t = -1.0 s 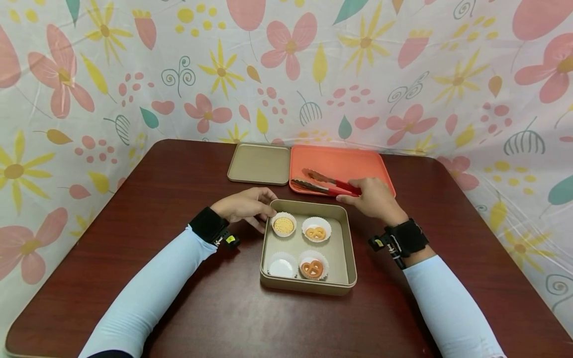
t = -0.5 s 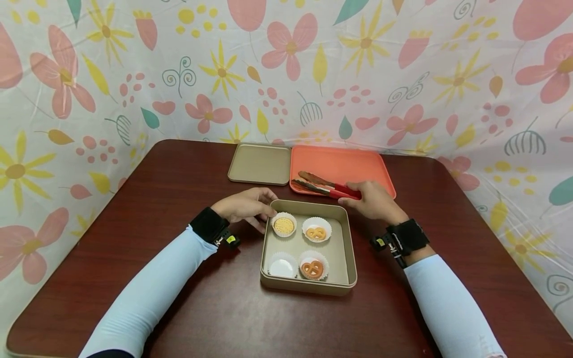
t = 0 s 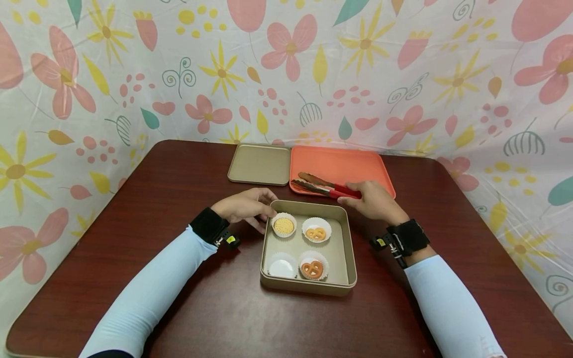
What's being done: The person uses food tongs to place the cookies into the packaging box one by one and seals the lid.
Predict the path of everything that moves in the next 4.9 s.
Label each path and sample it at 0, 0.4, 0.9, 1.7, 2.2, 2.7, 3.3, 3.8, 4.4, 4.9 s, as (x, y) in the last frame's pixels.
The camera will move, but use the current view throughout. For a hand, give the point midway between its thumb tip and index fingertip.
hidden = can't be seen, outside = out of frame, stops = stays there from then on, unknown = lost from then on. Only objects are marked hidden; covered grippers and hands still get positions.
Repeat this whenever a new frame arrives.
red-handled metal tongs: (331, 189) (335, 187) (342, 178) (344, 186) (343, 199) (335, 219) (330, 233) (325, 246) stops
round brown cookie with dark chips: (300, 180) (302, 177) (305, 167) (298, 177) (293, 194) (286, 221) (284, 240) (281, 256) (281, 259) (281, 267)
right hand: (350, 192) (352, 192) (362, 182) (373, 191) (371, 205) (362, 222) (354, 235) (349, 248) stops

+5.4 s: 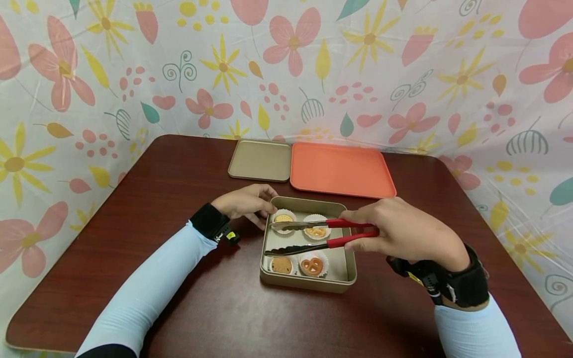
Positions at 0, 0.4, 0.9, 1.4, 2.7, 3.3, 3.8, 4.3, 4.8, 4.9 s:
red-handled metal tongs: (324, 235) (324, 203) (346, 160) (372, 139) (415, 160) (416, 169) (414, 177) (411, 181) stops
right hand: (351, 235) (352, 210) (369, 173) (392, 151) (424, 171) (430, 183) (426, 193) (423, 196) stops

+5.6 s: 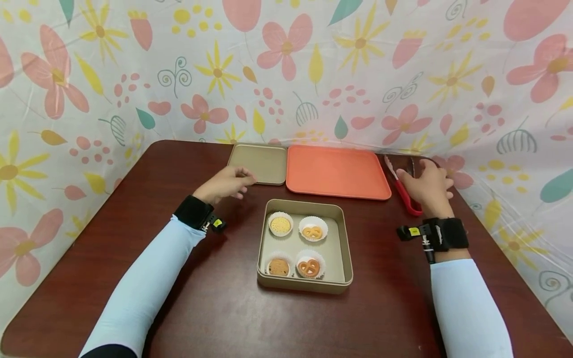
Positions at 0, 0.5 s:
left hand: (264, 180) (251, 175)
right hand: (420, 165) (411, 154)

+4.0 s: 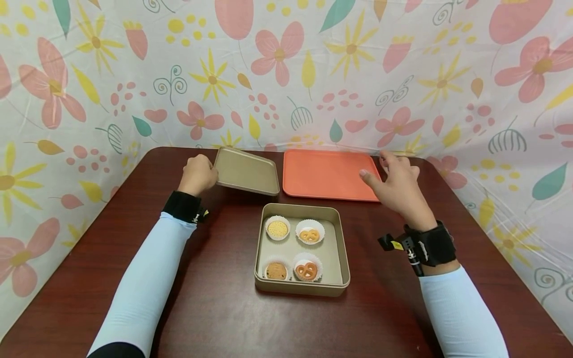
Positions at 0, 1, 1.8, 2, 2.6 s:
square gold tin lid: (247, 172) (279, 149) (304, 156) (305, 157) (306, 151)
left hand: (218, 173) (251, 161) (276, 167) stops
right hand: (379, 161) (363, 167) (351, 175) stops

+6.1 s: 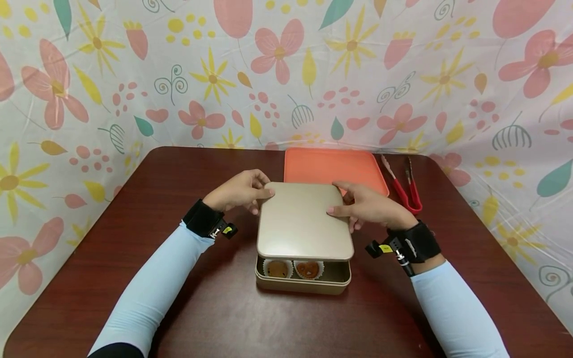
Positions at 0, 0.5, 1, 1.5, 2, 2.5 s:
square gold tin lid: (304, 220) (303, 228) (302, 236) (304, 238) stops
left hand: (281, 188) (282, 196) (281, 204) stops
right hand: (338, 195) (335, 206) (335, 213) (336, 216) (335, 217) (331, 218)

